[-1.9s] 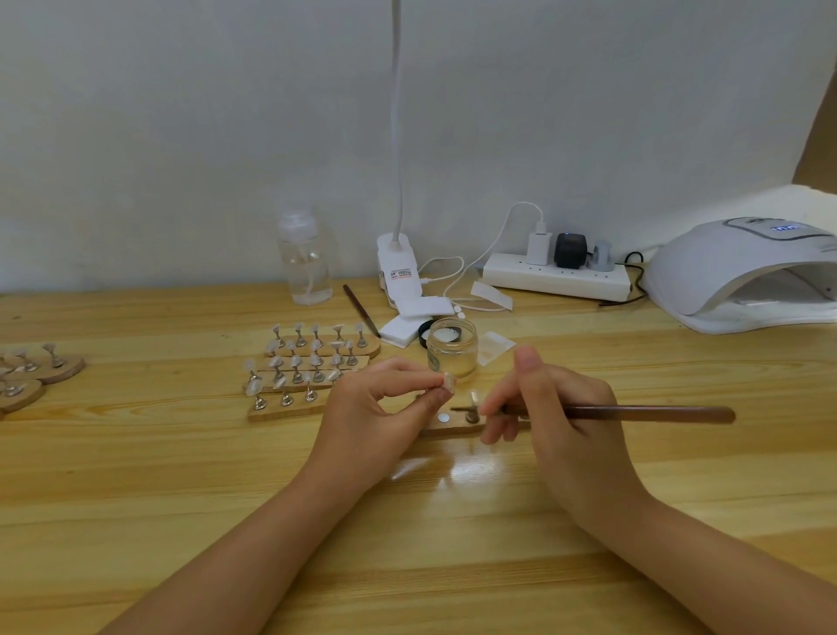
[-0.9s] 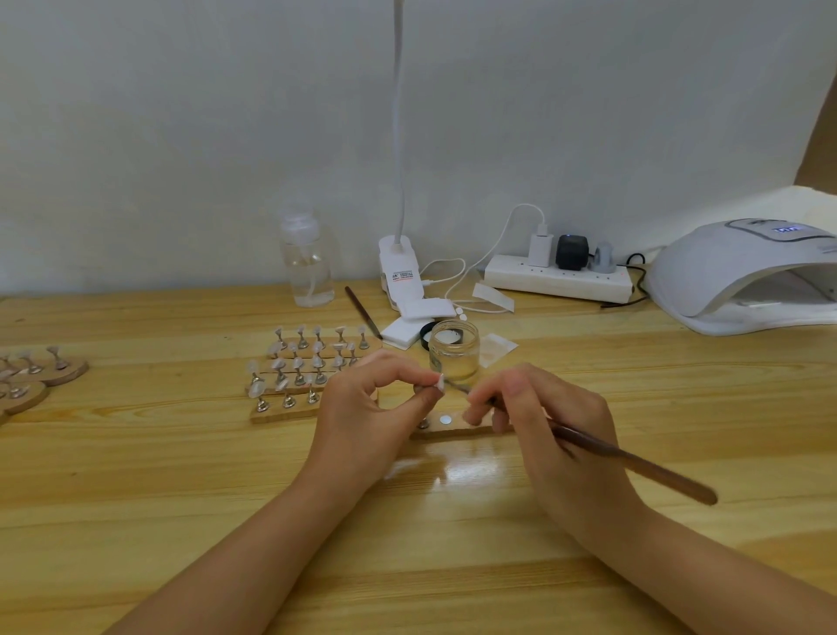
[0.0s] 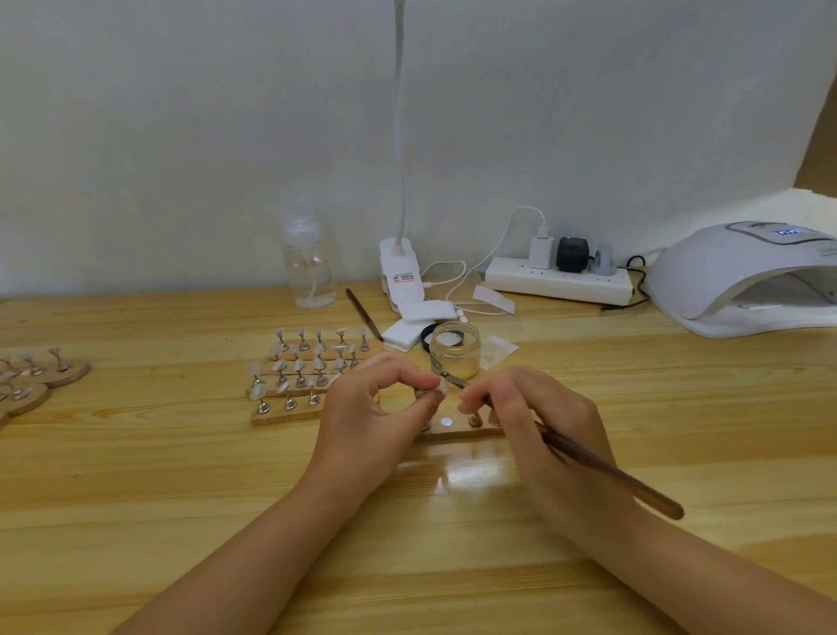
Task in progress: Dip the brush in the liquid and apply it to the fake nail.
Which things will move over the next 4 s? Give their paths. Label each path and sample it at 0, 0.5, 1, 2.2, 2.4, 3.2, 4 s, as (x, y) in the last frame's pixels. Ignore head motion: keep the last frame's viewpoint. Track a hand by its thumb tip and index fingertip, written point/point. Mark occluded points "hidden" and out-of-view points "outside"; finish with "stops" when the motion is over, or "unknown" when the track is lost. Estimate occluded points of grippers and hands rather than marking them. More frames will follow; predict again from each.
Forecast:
brown-handled nail brush: (562, 444) (570, 441) (582, 440) (580, 437) (567, 440) (574, 436) (571, 432)
right hand: (497, 375)/(458, 408) (506, 375)/(463, 408) (516, 369)/(467, 407) (503, 374)/(465, 418) (503, 374)/(462, 410) (511, 366)/(465, 405) (513, 366)/(464, 405)

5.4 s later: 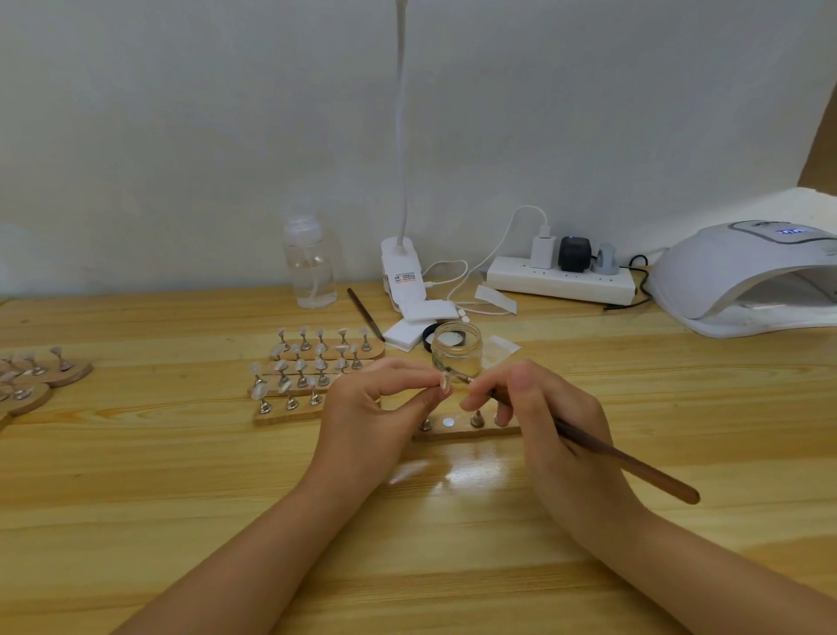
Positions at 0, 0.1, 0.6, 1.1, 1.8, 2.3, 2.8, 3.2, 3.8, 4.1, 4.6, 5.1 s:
brown-handled nail brush: (572, 432) (589, 433) (576, 431) (580, 434) (598, 423) (534, 437) (528, 435) (520, 440) (530, 432) (537, 438) (537, 448) (538, 446)
fake nail on metal peg: (445, 381) (445, 382) (447, 384) (448, 384) (446, 381) (454, 387) (456, 396) (454, 405) (449, 409) stops
fake nail on metal peg: (477, 418) (477, 418) (477, 418) (477, 418) (477, 418) (477, 418) (477, 418) (477, 418) (477, 418) (479, 407) (478, 408) (478, 396)
left hand: (451, 392)/(458, 372) (451, 390)/(460, 374) (448, 392)/(458, 374) (447, 392)/(460, 376) (456, 391)/(461, 378) (466, 401)/(470, 387) (469, 412)/(476, 392) (469, 422)/(456, 381) (470, 419)/(460, 371) (466, 420)/(461, 379) (462, 417)/(453, 377) (466, 417)/(465, 369)
right hand: (514, 367)/(465, 403) (521, 370)/(469, 421) (521, 366)/(468, 406) (517, 366)/(471, 403) (531, 364)/(478, 417) (451, 401)/(461, 367) (449, 405)/(463, 376) (445, 415)/(454, 388) (464, 404)/(469, 373) (463, 416)/(469, 391) (465, 417)/(469, 395) (472, 402)/(473, 378)

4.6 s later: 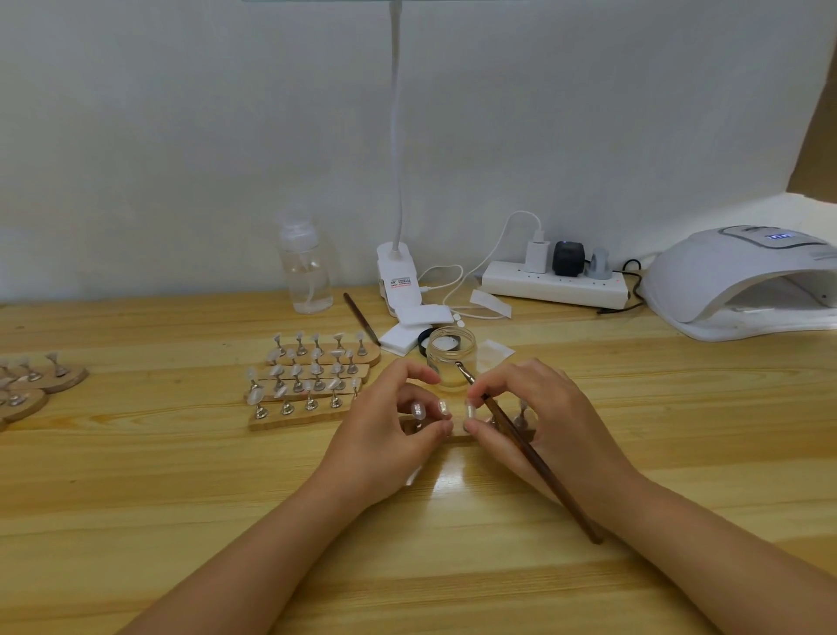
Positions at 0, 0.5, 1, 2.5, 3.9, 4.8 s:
brown-handled nail brush: (530, 452) (531, 449) (536, 446) (515, 273) (558, 418) (557, 412)
fake nail on metal peg: (471, 412) (472, 400) (464, 390) (437, 367) (434, 372) (432, 373)
left hand: (457, 422)/(447, 381) (460, 422)/(459, 374) (461, 407)/(472, 390) (440, 389)/(452, 377) (436, 385)/(450, 370) (434, 387)/(449, 368)
right hand: (459, 421)/(463, 399) (465, 407)/(466, 383) (460, 401)/(466, 370) (473, 253)/(491, 283) (509, 342)/(466, 379) (513, 344)/(467, 381)

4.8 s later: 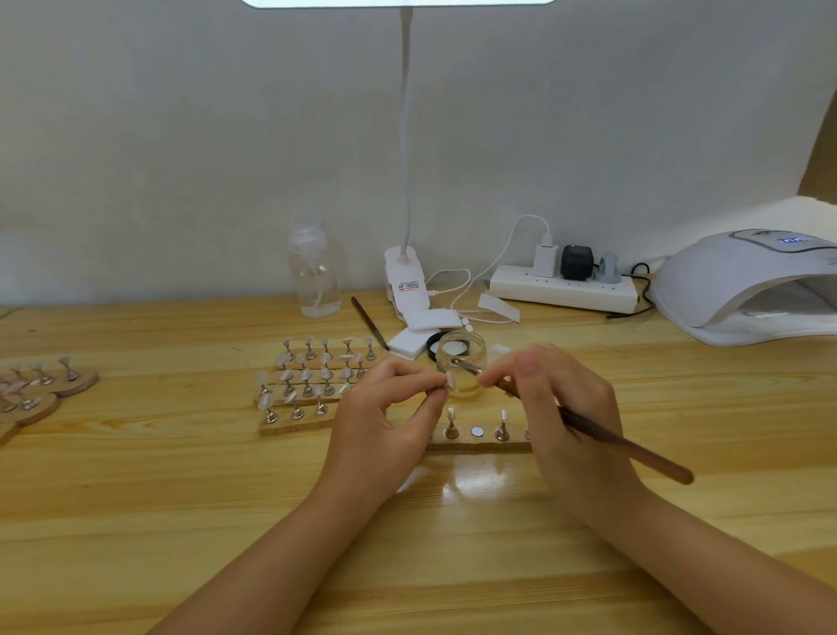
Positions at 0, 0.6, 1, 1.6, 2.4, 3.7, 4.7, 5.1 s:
brown-handled nail brush: (573, 419) (585, 420) (578, 421) (574, 422) (578, 423) (591, 431) (585, 442) (577, 437)
right hand: (528, 350)/(480, 387) (532, 353)/(484, 401) (532, 349)/(479, 393) (531, 355)/(479, 399) (531, 356)/(479, 399) (538, 355)/(486, 402) (525, 372)/(481, 416) (531, 369)/(484, 410)

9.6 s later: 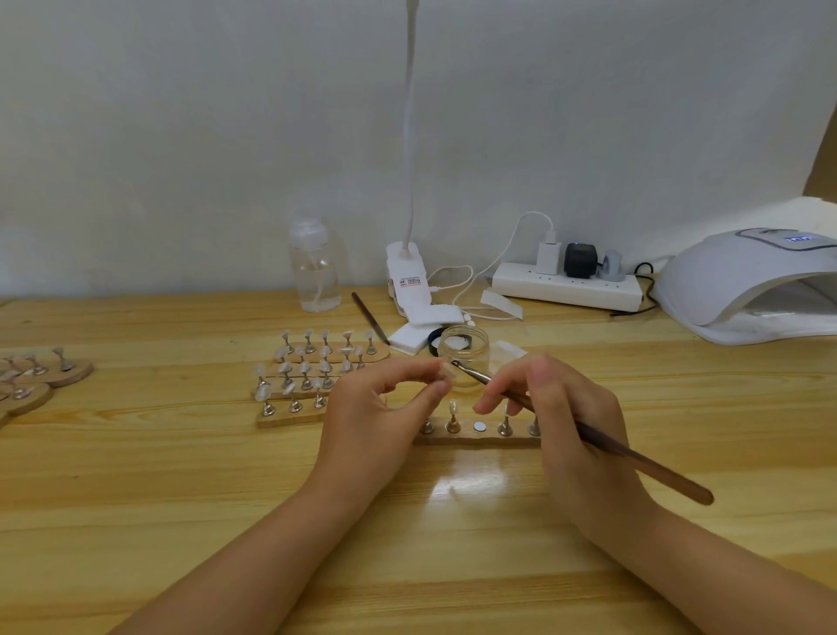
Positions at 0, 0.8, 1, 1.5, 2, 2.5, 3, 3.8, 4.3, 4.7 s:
brown-handled nail brush: (582, 429) (576, 426) (596, 426) (597, 424) (593, 423) (598, 422) (584, 419) (589, 415) (584, 412) (536, 423)
fake nail on metal peg: (447, 373) (451, 375) (453, 376) (454, 376) (454, 378) (454, 380) (453, 380) (448, 379) (449, 376) (464, 387)
left hand: (451, 383)/(460, 367) (452, 383)/(465, 365) (449, 383)/(465, 366) (450, 385)/(466, 368) (451, 386)/(466, 372) (453, 386)/(469, 372) (452, 387)/(466, 370) (456, 387)/(462, 371) (460, 388)/(464, 371) (479, 400)/(481, 385)
right hand: (534, 361)/(486, 399) (527, 359)/(480, 397) (543, 354)/(489, 407) (539, 355)/(492, 411) (537, 356)/(490, 416) (543, 349)/(489, 404) (535, 353)/(483, 403) (542, 350)/(485, 401) (501, 364)/(486, 372) (456, 402)/(464, 364)

